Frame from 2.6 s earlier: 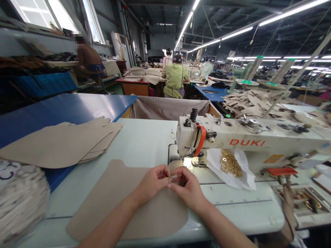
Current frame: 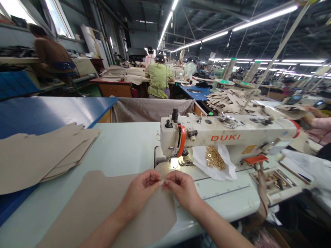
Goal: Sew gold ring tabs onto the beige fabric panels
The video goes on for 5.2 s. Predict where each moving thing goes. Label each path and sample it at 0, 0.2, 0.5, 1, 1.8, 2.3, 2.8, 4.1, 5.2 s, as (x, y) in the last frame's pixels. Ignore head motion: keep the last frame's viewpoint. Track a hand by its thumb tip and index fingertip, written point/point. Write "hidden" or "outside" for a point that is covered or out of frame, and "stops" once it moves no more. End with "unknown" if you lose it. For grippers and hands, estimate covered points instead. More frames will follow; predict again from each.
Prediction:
beige fabric panel: (114, 212) (114, 212) (114, 212) (116, 214) (106, 228) (107, 229) (108, 228) (109, 226) (110, 223)
beige tab with gold ring: (163, 181) (166, 180) (169, 181) (168, 186) (163, 174) (164, 174) stops
left hand: (161, 183)/(160, 180) (164, 183)/(166, 183) (167, 182)/(169, 184) (168, 190)/(166, 195) (158, 180)/(163, 170) (163, 177)/(164, 181) (162, 176)/(164, 181) (162, 176)/(164, 181) (166, 175)/(166, 180)
right hand: (165, 182)/(165, 185) (167, 182)/(166, 185) (170, 183)/(169, 184) (173, 188)/(172, 193) (167, 177)/(166, 178) (167, 178)/(167, 181) (167, 178)/(167, 181) (180, 203)/(177, 202) (167, 198)/(168, 200)

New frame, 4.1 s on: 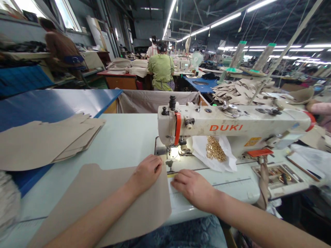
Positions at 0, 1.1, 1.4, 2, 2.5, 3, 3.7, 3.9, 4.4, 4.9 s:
beige fabric panel: (110, 204) (112, 201) (112, 201) (113, 199) (113, 200) (113, 199) (113, 201) (112, 201) (113, 198) (113, 198)
right hand: (176, 190)/(174, 188) (164, 184)/(165, 186) (164, 183)/(165, 185) (164, 183)/(165, 185) (164, 183)/(165, 185) (164, 182)/(164, 185) (165, 178)/(162, 171) (165, 178)/(162, 171) (165, 179)/(163, 174) (164, 179)/(165, 177)

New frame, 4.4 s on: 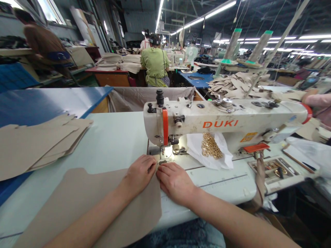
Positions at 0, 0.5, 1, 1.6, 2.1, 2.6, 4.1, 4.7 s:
beige fabric panel: (98, 208) (99, 207) (99, 207) (96, 211) (100, 207) (110, 190) (111, 187) (110, 187)
beige tab with gold ring: (157, 165) (158, 164) (157, 164) (156, 164) (158, 163) (161, 154) stops
left hand: (156, 163)/(156, 169) (156, 163)/(157, 168) (157, 164)/(157, 168) (155, 164)/(157, 169) (157, 164)/(159, 167) (161, 154)/(164, 157) (159, 162)/(163, 154) (157, 163)/(164, 155)
right hand: (158, 182)/(155, 176) (157, 182)/(157, 179) (157, 182)/(156, 179) (157, 177)/(155, 175) (158, 176)/(158, 175) (163, 165)/(162, 165) (161, 170)/(160, 169) (161, 169)/(161, 168)

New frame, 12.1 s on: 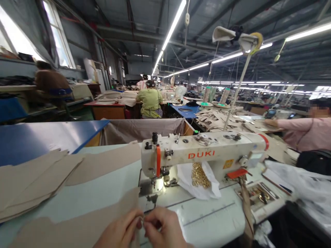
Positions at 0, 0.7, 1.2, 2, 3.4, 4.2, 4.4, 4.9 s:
small beige fabric strip: (142, 220) (132, 193) (137, 190) (136, 190) (139, 214) (139, 215) (140, 215) (139, 217)
gold ring: hidden hidden hidden (192, 175) (146, 209) (143, 212) (143, 213) (142, 218)
right hand: (146, 226)/(141, 227) (199, 179)/(194, 177) (194, 182)/(193, 186) (193, 180)/(190, 184) (151, 214)/(142, 213) (148, 216)/(140, 213) (149, 215)/(139, 215) (145, 217)/(142, 215)

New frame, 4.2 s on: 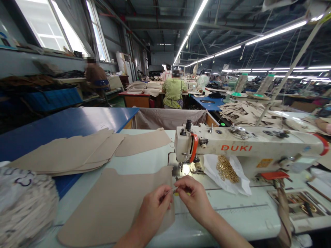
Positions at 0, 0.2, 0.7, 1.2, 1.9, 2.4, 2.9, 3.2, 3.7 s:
small beige fabric strip: (173, 188) (173, 188) (173, 190) (173, 194) (171, 194) (172, 199) (172, 200) (175, 200) (176, 196)
gold ring: (176, 187) (176, 188) (176, 191) (175, 196) (174, 194) (171, 201) (172, 201) (175, 198) (176, 194)
left hand: (171, 193)/(173, 201) (171, 194)/(174, 200) (175, 191)/(173, 198) (177, 192)/(172, 195) (175, 194)/(173, 192) (171, 203)/(168, 202) (172, 203)/(169, 204) (174, 202)/(170, 203) (176, 199)/(173, 199)
right hand: (180, 191)/(174, 187) (181, 191)/(173, 189) (178, 191)/(176, 189) (174, 193)/(176, 193) (174, 194)/(176, 195) (171, 206)/(174, 199) (177, 203)/(176, 207) (179, 200)/(178, 206) (180, 200)/(179, 205)

